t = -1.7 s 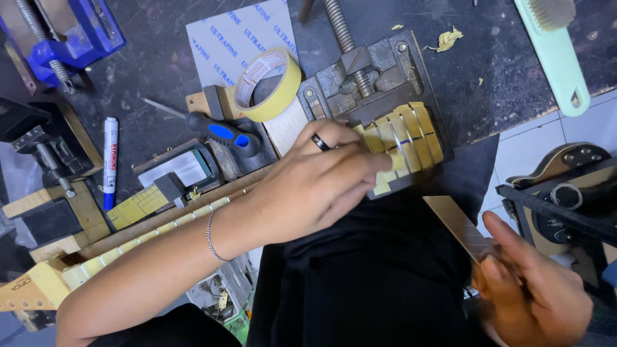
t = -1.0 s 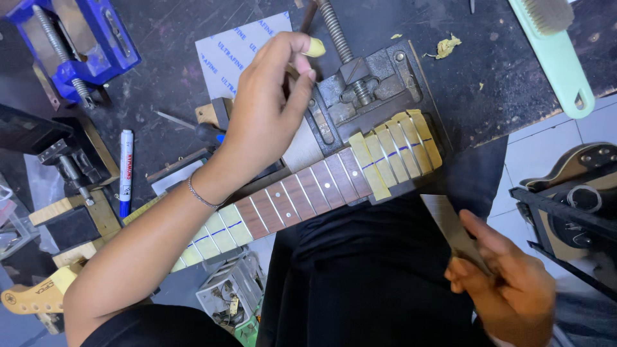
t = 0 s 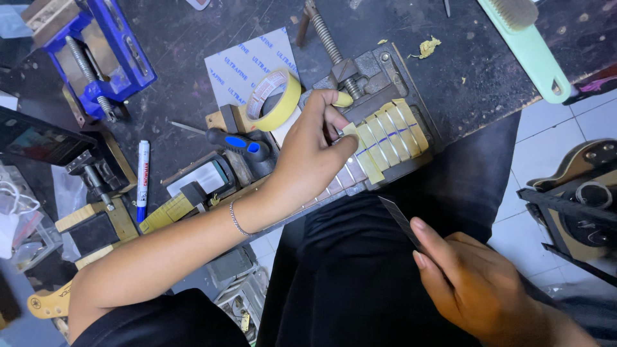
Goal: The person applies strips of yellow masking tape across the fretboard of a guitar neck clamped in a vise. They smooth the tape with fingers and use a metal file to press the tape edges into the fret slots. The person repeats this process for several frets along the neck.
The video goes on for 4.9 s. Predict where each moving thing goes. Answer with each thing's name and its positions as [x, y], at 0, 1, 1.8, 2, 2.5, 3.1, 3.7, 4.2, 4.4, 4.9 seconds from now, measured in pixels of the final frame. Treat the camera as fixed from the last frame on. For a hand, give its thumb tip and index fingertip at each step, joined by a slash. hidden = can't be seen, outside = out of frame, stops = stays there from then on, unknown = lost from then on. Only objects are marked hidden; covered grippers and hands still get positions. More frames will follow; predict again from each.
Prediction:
flat metal blade: [403, 224] [356, 171] [355, 170] [371, 185] [402, 214] [453, 204] [505, 111] [491, 98] [486, 97] [486, 102]
narrow yellow masking tape strip: [359, 154] [359, 154] [359, 154] [359, 154] [353, 138] [345, 118] [309, 60] [307, 116] [307, 117] hidden
left hand: [354, 141]/[343, 102] [339, 124]/[343, 112] [339, 125]/[341, 111] [337, 126]/[337, 109] [371, 159]/[378, 141] [345, 101]/[342, 95] [305, 57]/[310, 49] [328, 118]/[314, 93] [327, 127]/[314, 96] [322, 126]/[324, 101]
right hand: [420, 256]/[421, 222] [369, 194]/[353, 164] [363, 193]/[352, 159] [379, 213]/[365, 178] [404, 262]/[401, 223] [470, 249]/[457, 210] [506, 126]/[507, 99] [482, 109]/[499, 80] [479, 109]/[499, 78] [489, 113]/[520, 71]

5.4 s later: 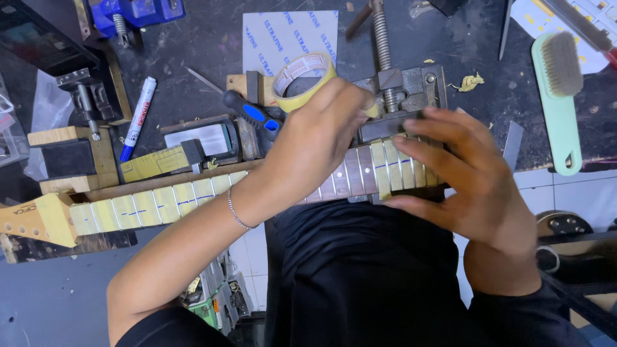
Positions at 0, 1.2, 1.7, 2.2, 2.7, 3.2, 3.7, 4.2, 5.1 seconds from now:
narrow yellow masking tape strip: hidden [360, 256] [372, 228] [354, 280] [361, 276] [370, 243] [384, 246] [358, 272] [515, 197]
left hand: [360, 110]/[368, 108] [336, 266]/[338, 217] [297, 248]/[306, 213] [339, 272]/[368, 222] [355, 268]/[366, 215] [376, 277]/[359, 213] [368, 250]/[370, 212] [355, 256]/[359, 210] [192, 194]/[181, 152]
right hand: [391, 205]/[401, 145] [361, 249]/[355, 238] [378, 240]/[383, 227] [353, 283]/[342, 264] [357, 278]/[351, 259] [371, 240]/[373, 234] [367, 255]/[368, 245] [358, 281]/[345, 260] [496, 200]/[506, 201]

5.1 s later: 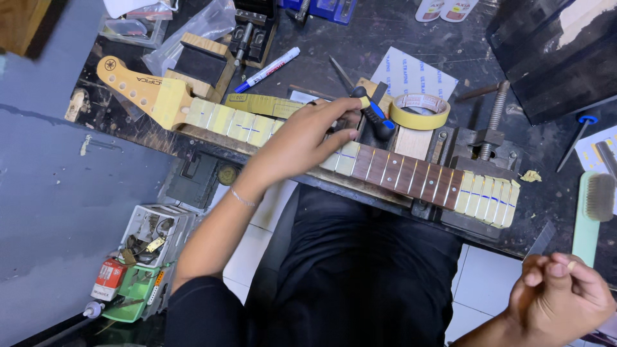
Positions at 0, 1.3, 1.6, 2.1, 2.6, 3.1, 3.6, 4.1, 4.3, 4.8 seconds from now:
left hand: [358, 128]/[365, 96] [360, 146]/[371, 144] [362, 145]/[376, 142] [367, 138]/[382, 140] [364, 137]/[375, 142] [373, 144]/[378, 148] [372, 144]/[385, 136] [367, 136]/[387, 138] [368, 135]/[385, 131] [360, 129]/[376, 130]
right hand: [555, 261]/[557, 268] [581, 225]/[578, 232] [607, 199]/[587, 206] [581, 176]/[614, 167] [541, 163]/[547, 158] [515, 165]/[517, 157] [518, 167]/[520, 161] [524, 169]/[524, 164] stops

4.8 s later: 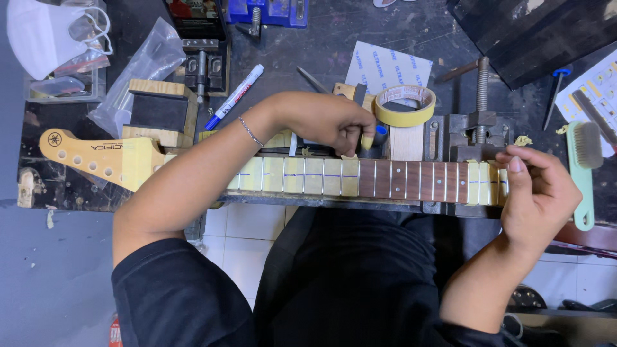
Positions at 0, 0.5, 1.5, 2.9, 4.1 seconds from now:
left hand: [348, 151]/[364, 147] [351, 155]/[365, 138] [353, 159]/[364, 155] [359, 163]/[364, 156] [361, 165]/[357, 152]

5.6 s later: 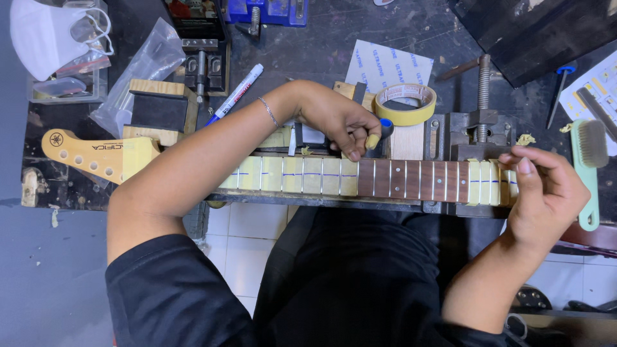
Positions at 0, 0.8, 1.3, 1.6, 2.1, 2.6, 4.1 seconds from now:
left hand: [356, 161]/[364, 153] [357, 163]/[358, 157] [358, 164]/[347, 147] [355, 161]/[364, 150] [354, 163]/[363, 152] [354, 163]/[365, 151] [355, 152]/[372, 148]

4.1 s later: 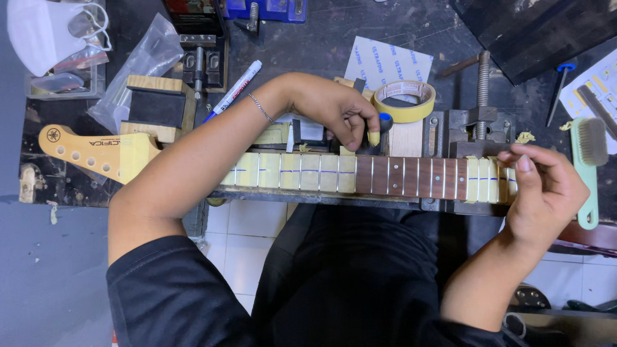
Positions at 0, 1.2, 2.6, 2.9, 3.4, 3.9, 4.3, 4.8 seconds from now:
wide yellow masking tape strip: [347, 173] [347, 172] [346, 171] [346, 172] [346, 175] [350, 184] [356, 202] hidden
file with black and blue handle: [341, 99] [341, 99] [341, 99] [341, 99] [340, 106] [348, 110] stops
left hand: [354, 148]/[371, 144] [357, 146]/[354, 126] [352, 152]/[373, 134] [350, 150]/[367, 135] [350, 148]/[356, 142] [335, 154]/[349, 167] [353, 216]/[348, 239] [368, 254]/[365, 260]
right hand: [523, 155]/[520, 149] [521, 155]/[518, 149] [520, 155]/[516, 148] [519, 155]/[514, 149] [518, 155]/[510, 148] [514, 158]/[507, 151] [389, 216]/[384, 199] [349, 240]/[343, 234]

